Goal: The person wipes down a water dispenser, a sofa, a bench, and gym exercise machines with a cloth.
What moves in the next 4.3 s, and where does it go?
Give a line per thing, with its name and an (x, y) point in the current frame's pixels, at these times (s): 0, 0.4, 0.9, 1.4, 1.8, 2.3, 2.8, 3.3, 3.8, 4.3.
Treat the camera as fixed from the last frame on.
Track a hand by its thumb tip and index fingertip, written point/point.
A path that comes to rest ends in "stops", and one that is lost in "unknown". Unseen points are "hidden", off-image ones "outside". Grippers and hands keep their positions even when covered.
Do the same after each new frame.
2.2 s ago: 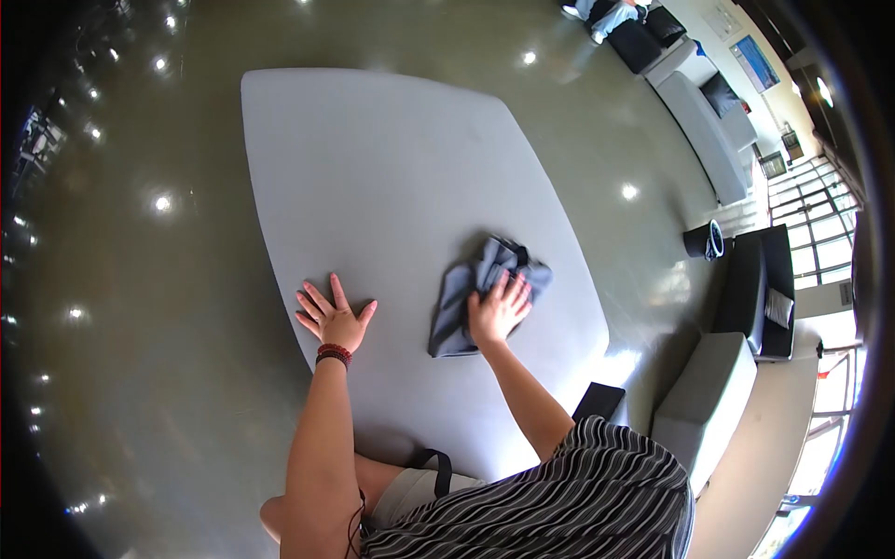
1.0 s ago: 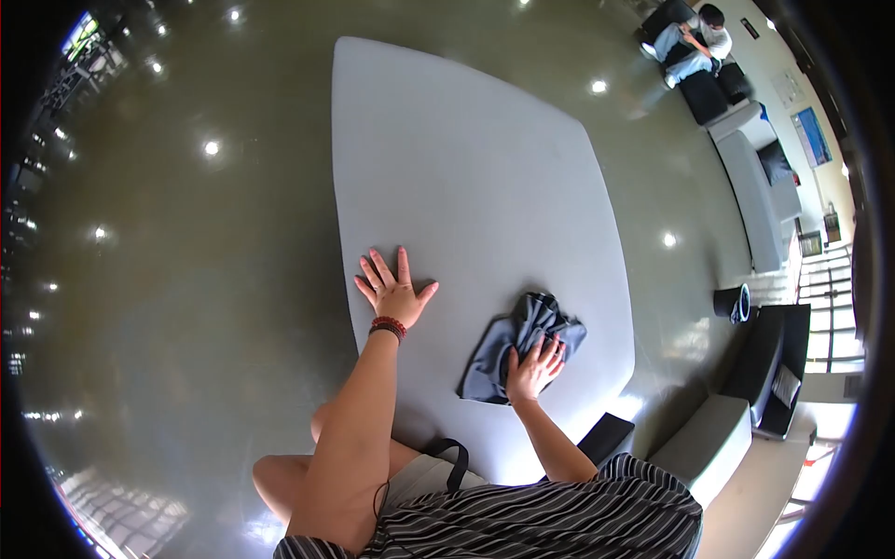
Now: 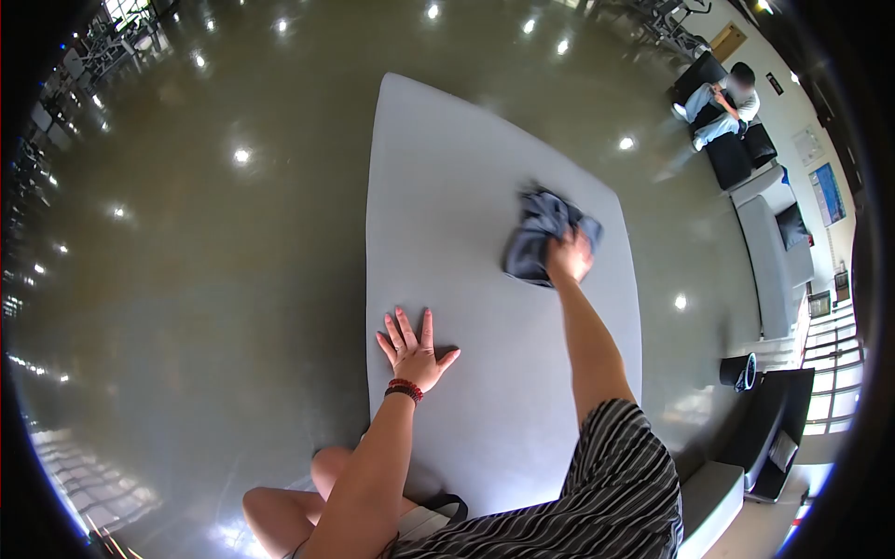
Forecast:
gray cleaning cloth: (550, 236) (602, 390) (478, 357) (432, 281) (430, 378) (435, 446) hidden hidden hidden hidden
left hand: (457, 353)/(424, 311) (459, 353)/(426, 311) (431, 359)/(408, 317) (333, 347)/(332, 325) (181, 424)/(190, 419) (96, 421)/(113, 422) unknown
right hand: (552, 239)/(569, 226) (602, 396)/(620, 394) (458, 362)/(504, 348) (410, 287)/(442, 263) (440, 388)/(450, 360) (502, 414)/(444, 392) unknown

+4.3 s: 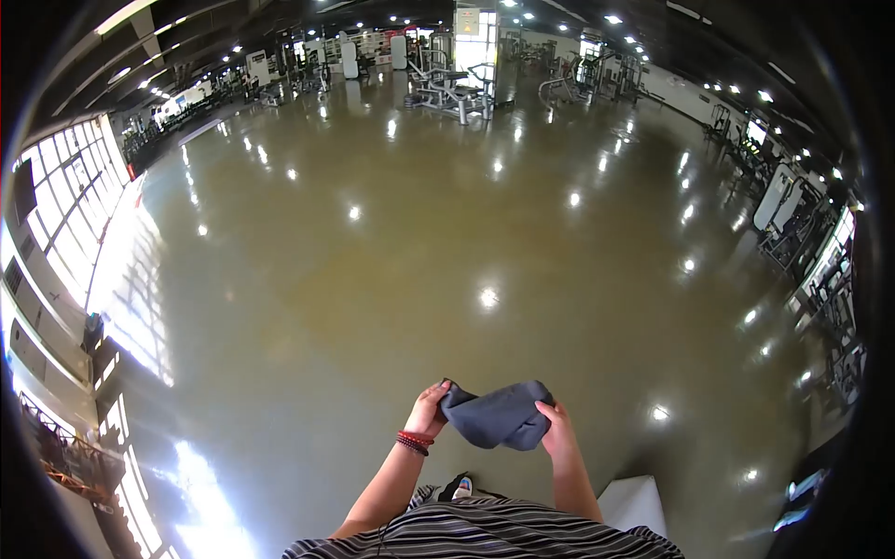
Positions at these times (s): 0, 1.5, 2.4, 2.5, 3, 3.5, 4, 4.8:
gray cleaning cloth: (498, 415) (545, 225) (579, 185) (579, 185) (585, 161) (585, 152) (599, 140) (603, 131)
left hand: (445, 381)/(452, 383) (534, 220)/(543, 218) (574, 174)/(571, 173) (558, 176)/(556, 177) (564, 154)/(564, 156) (576, 136)/(577, 135) (587, 130)/(587, 129) (581, 131)/(583, 131)
right hand: (538, 402)/(535, 392) (536, 245)/(525, 231) (601, 197)/(598, 196) (606, 190)/(604, 189) (605, 165)/(607, 165) (602, 162)/(602, 162) (615, 147)/(614, 147) (616, 128)/(617, 127)

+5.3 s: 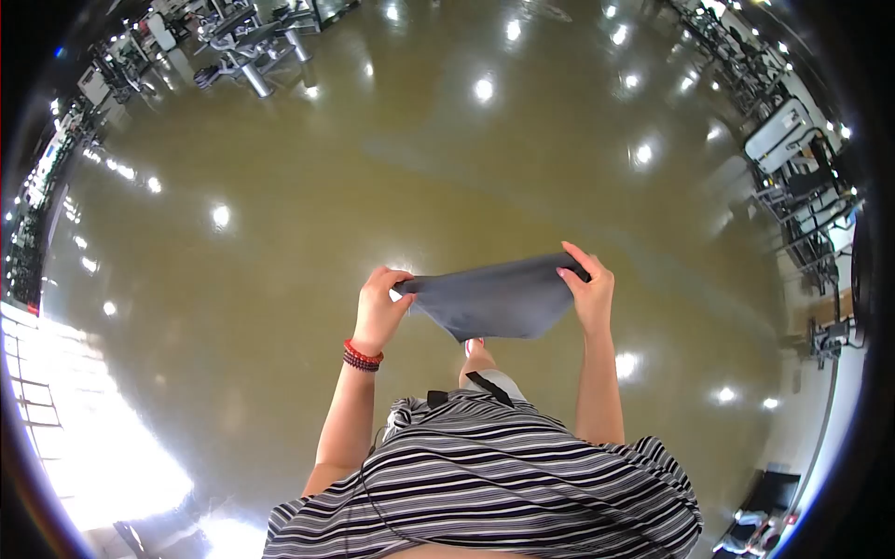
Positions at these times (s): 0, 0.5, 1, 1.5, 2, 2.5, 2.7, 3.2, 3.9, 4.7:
gray cleaning cloth: (492, 298) (456, 124) outside (382, 23) outside outside outside outside outside outside
left hand: (410, 295)/(408, 277) (387, 137)/(388, 128) (397, 112)/(411, 114) (340, 17)/(375, 11) outside (320, 7)/(320, 1) (306, 2)/outside outside outside (257, 3)/(254, 8)
right hand: (562, 271)/(565, 247) (525, 93)/(520, 87) outside (435, 11)/(430, 12) outside outside outside outside outside outside

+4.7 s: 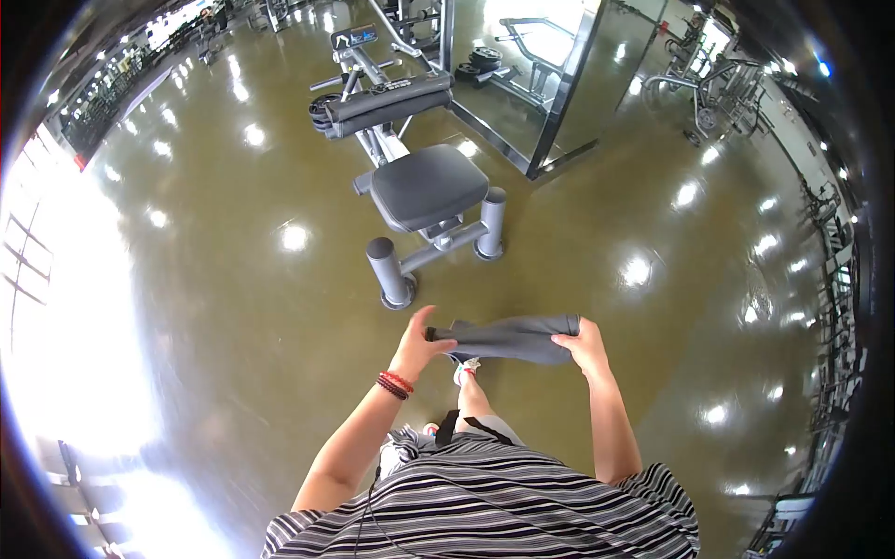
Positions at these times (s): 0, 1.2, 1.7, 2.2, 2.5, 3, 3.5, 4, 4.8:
gray cleaning cloth: (506, 340) (426, 158) (419, 175) (402, 170) (409, 184) (426, 161) (436, 165) (430, 169) (423, 169)
left hand: (455, 341)/(438, 314) (396, 161)/(385, 154) (423, 181)/(416, 169) (394, 176)/(382, 169) (412, 197)/(396, 194) (428, 160)/(422, 152) (441, 161)/(434, 151) (433, 177)/(426, 164) (428, 185)/(427, 179)
right hand: (553, 337)/(555, 326) (461, 142)/(471, 125) (426, 179)/(431, 163) (394, 167)/(393, 154) (414, 191)/(403, 182) (433, 163)/(430, 151) (448, 166)/(450, 153) (437, 176)/(448, 162) (445, 183)/(438, 175)

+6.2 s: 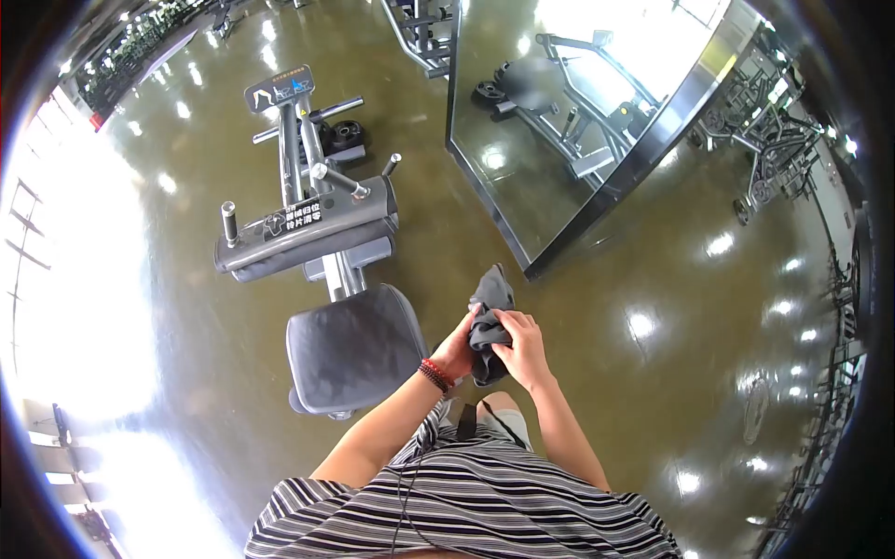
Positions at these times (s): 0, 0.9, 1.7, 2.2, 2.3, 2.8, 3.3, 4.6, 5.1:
gray cleaning cloth: (489, 324) (461, 211) (277, 215) (276, 219) (283, 221) (245, 242) (287, 224) (372, 184) (366, 198)
left hand: (473, 305)/(499, 316) (444, 206)/(444, 203) (284, 216)/(270, 210) (290, 228)/(275, 222) (294, 235)/(277, 225) (245, 258)/(232, 252) (300, 244)/(282, 226) (392, 184)/(389, 168) (323, 199)/(328, 196)
right hand: (494, 347)/(495, 313) (523, 199)/(520, 189) (402, 162)/(398, 154) (361, 190)/(360, 179) (362, 190)/(360, 179) (358, 188)/(358, 179) (359, 187)/(357, 176) (424, 187)/(426, 179) (368, 190)/(372, 173)

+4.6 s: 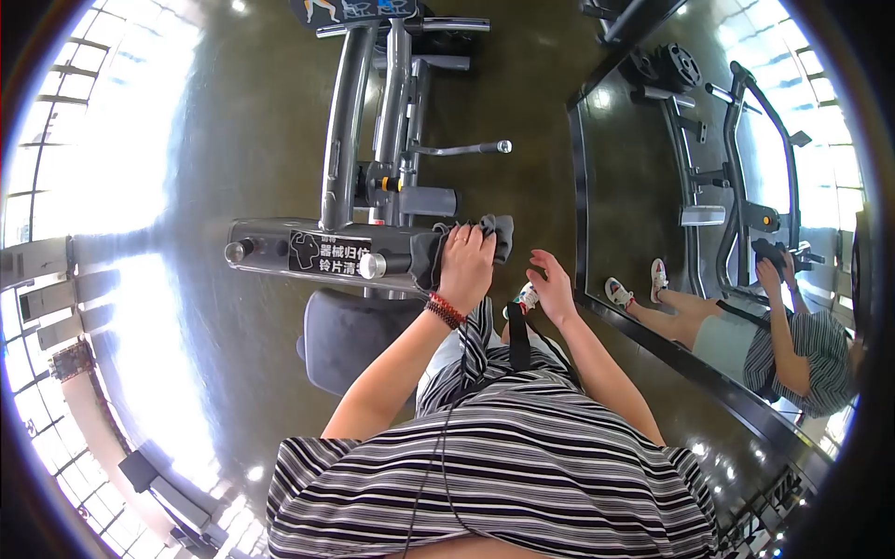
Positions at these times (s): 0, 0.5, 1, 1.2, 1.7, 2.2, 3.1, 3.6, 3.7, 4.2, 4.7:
gray cleaning cloth: (459, 246) (441, 270) (394, 236) (411, 251) (373, 195) (309, 187) (353, 114) (365, 47) (358, 57) (356, 166) (360, 66)
left hand: (487, 260)/(493, 231) (374, 296)/(384, 284) (298, 224)/(277, 217) (295, 226)/(277, 220) (292, 228)/(276, 222) (286, 230)/(271, 221) unknown
right hand: (527, 272)/(535, 251) (448, 263)/(464, 223) (369, 226)/(370, 215) (364, 239)/(376, 229) (358, 161)/(373, 176) (304, 183)/(304, 168) (333, 125)/(354, 118) (347, 42)/(374, 56) (340, 62)/(363, 81) (342, 167)/(355, 193) (350, 64)/(372, 73)

